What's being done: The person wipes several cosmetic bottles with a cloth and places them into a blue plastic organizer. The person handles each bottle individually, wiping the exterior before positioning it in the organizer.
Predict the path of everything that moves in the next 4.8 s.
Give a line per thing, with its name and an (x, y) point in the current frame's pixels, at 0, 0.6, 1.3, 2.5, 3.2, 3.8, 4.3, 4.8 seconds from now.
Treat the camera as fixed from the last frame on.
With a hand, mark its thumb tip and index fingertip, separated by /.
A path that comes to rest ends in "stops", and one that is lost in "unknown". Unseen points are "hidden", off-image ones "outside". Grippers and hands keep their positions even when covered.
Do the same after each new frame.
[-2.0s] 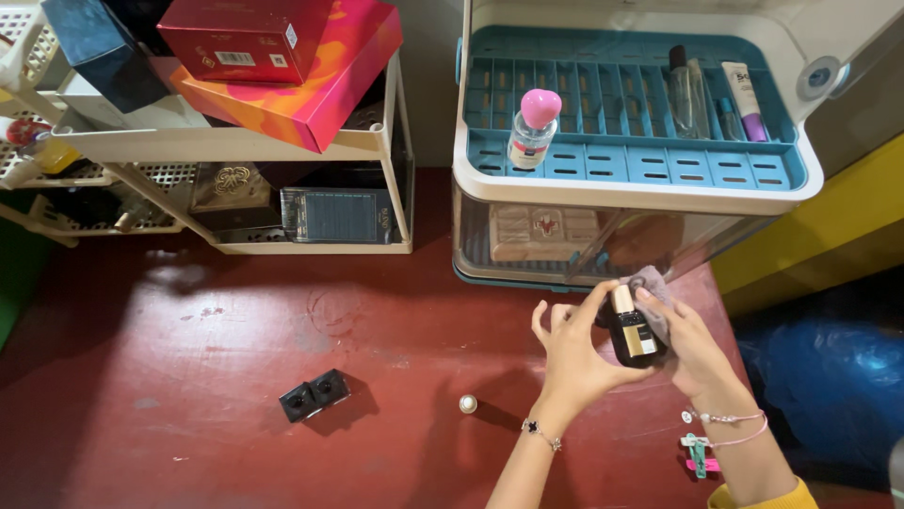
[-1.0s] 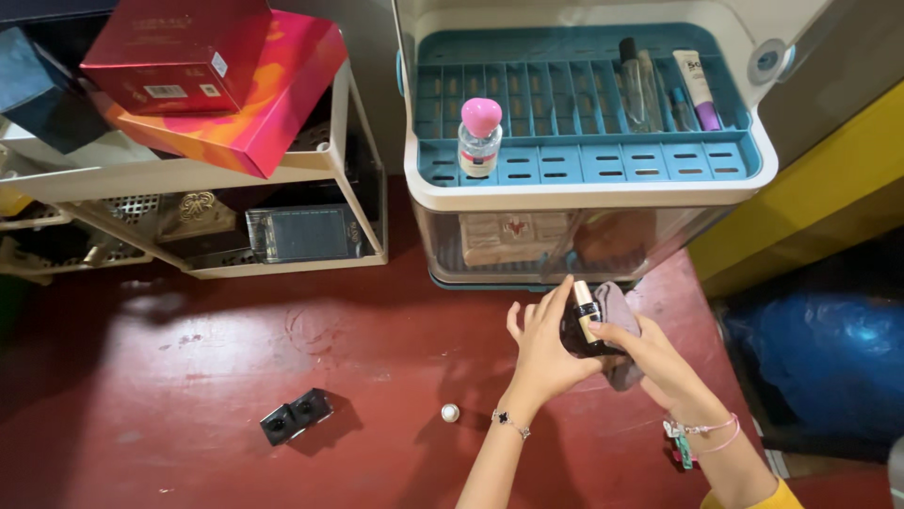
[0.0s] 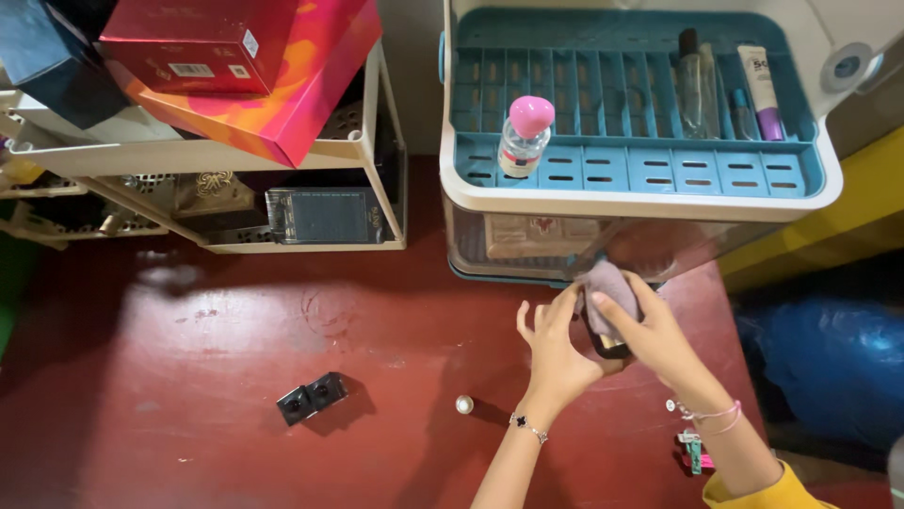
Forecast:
dark perfume bottle with gold cap: (602, 328) (594, 323) (590, 346) (579, 347) (574, 342) (586, 350) (572, 331) (592, 354)
mauve wiping cloth: (610, 300) (615, 310) (607, 327) (604, 334) (602, 333) (612, 331) (605, 342) (612, 320)
left hand: (629, 365)/(582, 284) (618, 369)/(583, 278) (621, 382)/(588, 298) (597, 387)/(568, 305) (606, 390)/(561, 295) (614, 406)/(554, 286) (597, 381)/(537, 274) (611, 408)/(566, 290)
right hand: (599, 299)/(598, 276) (600, 318)/(603, 289) (589, 333)/(600, 294) (579, 349)/(587, 302) (582, 361)/(593, 312) (609, 317)/(591, 299) (595, 341)/(594, 319) (604, 317)/(590, 307)

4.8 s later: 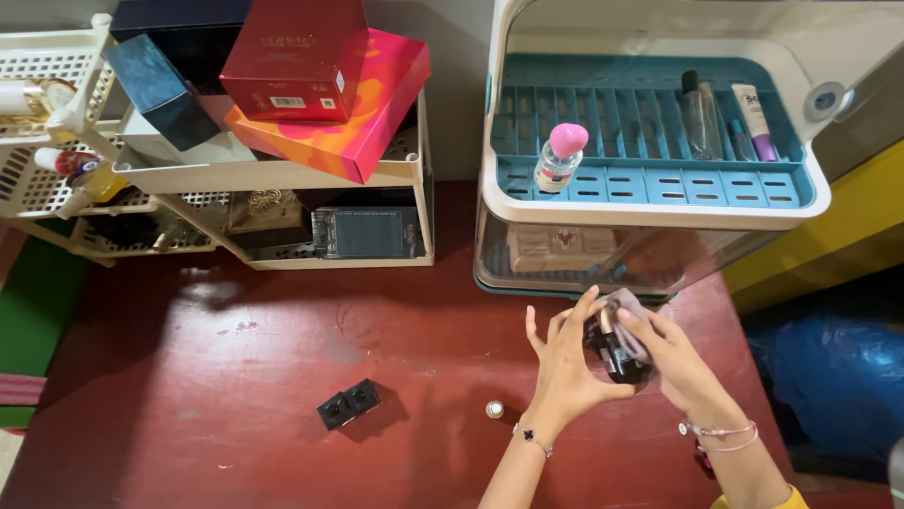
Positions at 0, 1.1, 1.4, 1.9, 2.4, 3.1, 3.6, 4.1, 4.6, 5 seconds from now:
dark perfume bottle with gold cap: (617, 349) (617, 333) (607, 326) (604, 332) (628, 328) (611, 330) (598, 328) (590, 345) (577, 338) (578, 324)
mauve wiping cloth: (633, 320) (634, 310) (636, 321) (624, 313) (643, 309) (627, 310) (623, 315) (609, 328) (616, 346) (616, 363)
left hand: (638, 396)/(593, 289) (644, 373)/(596, 282) (632, 370)/(593, 279) (637, 364)/(600, 283) (644, 373)/(615, 288) (633, 372)/(600, 290) (625, 372)/(587, 275) (612, 386)/(586, 304) (587, 370)/(561, 296) (589, 358)/(564, 282)
right hand: (626, 316)/(611, 308) (632, 304)/(614, 306) (626, 315)/(613, 315) (609, 316)/(623, 285) (643, 302)/(618, 302) (613, 310)/(605, 298) (607, 317)/(601, 304) (594, 327)/(592, 314) (607, 359)/(628, 325) (619, 325)/(605, 312)

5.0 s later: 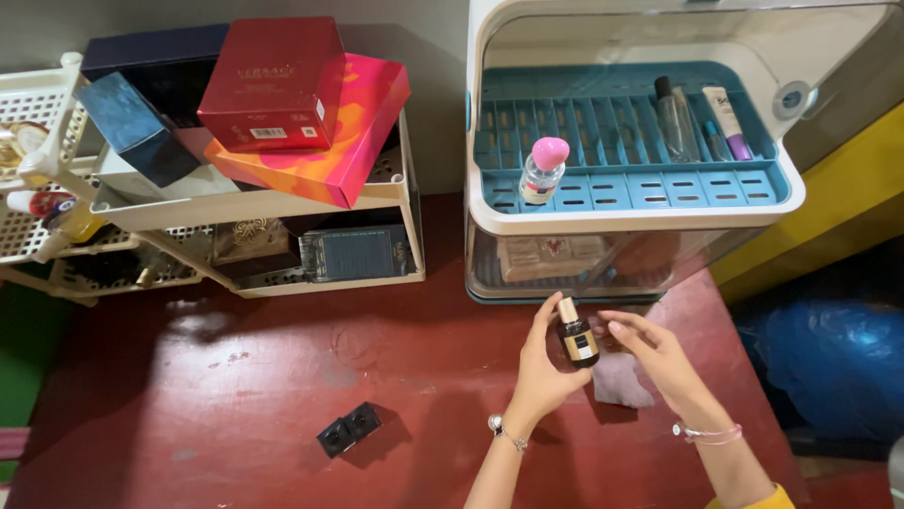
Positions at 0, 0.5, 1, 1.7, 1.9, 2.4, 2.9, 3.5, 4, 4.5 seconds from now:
dark perfume bottle with gold cap: (576, 335) (617, 294) (620, 194) (597, 173) stops
left hand: (590, 368)/(560, 293) (598, 341)/(590, 258) (603, 242)/(588, 199) (570, 238)/(572, 197) (579, 243)/(572, 192) (498, 369)/(474, 331) (391, 432)/(360, 406) (422, 448)/(404, 436) (476, 471)/(465, 459) (459, 443)/(449, 422)
right hand: (617, 332)/(602, 319) (622, 323)/(622, 286) (620, 230)/(632, 192) (594, 208)/(613, 178) (593, 207)/(608, 178) (518, 329)/(522, 287) (417, 408)/(398, 367) (419, 404)/(392, 370) (433, 353)/(419, 322) (431, 324)/(425, 305)

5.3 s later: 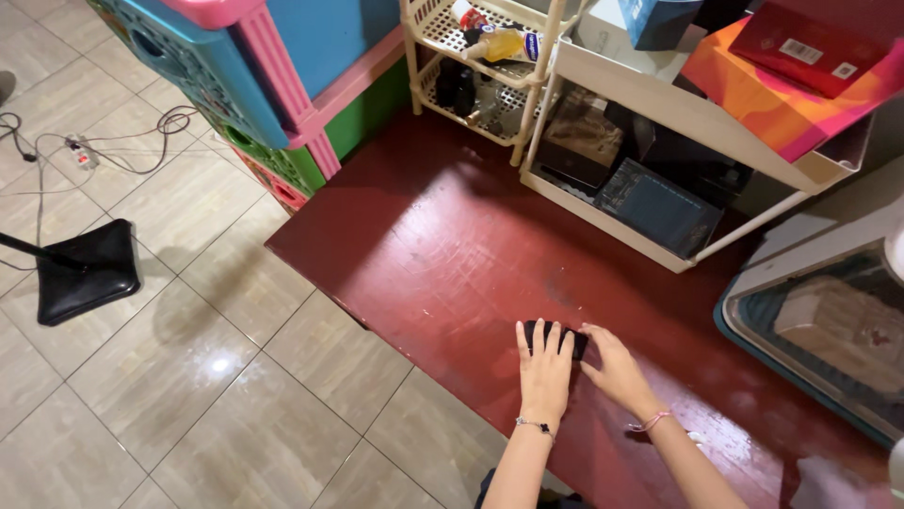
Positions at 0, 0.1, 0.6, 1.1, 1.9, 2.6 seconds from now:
mauve wiping cloth: (831, 484) (831, 484) (827, 486) (823, 488) outside outside
black square perfume bottle: (573, 344) (580, 346) (686, 347) (828, 419) outside outside
left hand: (562, 360)/(565, 330) (560, 363)/(570, 329) (666, 372)/(683, 320) (769, 444)/(814, 394) outside outside
right hand: (583, 363)/(582, 326) (586, 364)/(588, 329) (693, 360)/(684, 336) (836, 451)/(826, 435) outside outside

